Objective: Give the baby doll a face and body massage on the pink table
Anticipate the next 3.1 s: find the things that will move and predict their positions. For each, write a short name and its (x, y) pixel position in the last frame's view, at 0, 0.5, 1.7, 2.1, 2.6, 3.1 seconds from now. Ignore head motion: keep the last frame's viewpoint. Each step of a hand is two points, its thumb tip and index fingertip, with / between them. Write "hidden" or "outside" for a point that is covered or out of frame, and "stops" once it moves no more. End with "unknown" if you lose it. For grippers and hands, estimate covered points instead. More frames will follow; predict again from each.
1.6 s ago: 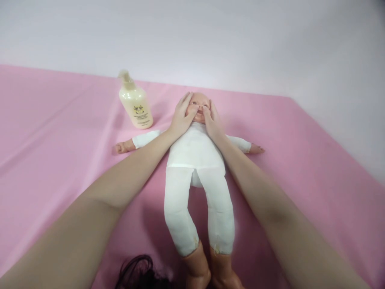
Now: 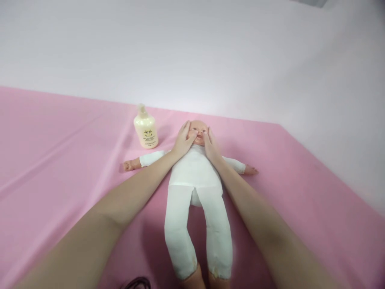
left hand: (197, 131)/(191, 121) (194, 134)/(190, 124) (182, 132)/(182, 121) (201, 172)/(201, 158) (193, 171)/(192, 158) (204, 164)/(208, 156)
right hand: (206, 130)/(209, 126) (204, 135)/(207, 130) (202, 152)/(203, 143) (197, 178)/(199, 160) (193, 161)/(193, 148) (196, 173)/(190, 161)

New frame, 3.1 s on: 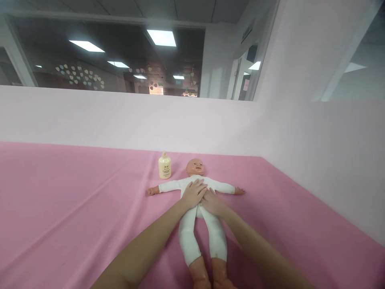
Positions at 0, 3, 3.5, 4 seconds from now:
left hand: (205, 189)/(208, 184) (176, 178)/(173, 175) (180, 181)/(178, 177) (176, 178)/(168, 175)

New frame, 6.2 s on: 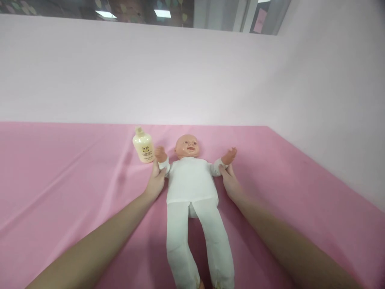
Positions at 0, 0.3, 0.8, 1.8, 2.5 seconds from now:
left hand: (167, 166)/(165, 157) (171, 171)/(174, 161) stops
right hand: (220, 165)/(226, 153) (213, 174)/(208, 161) stops

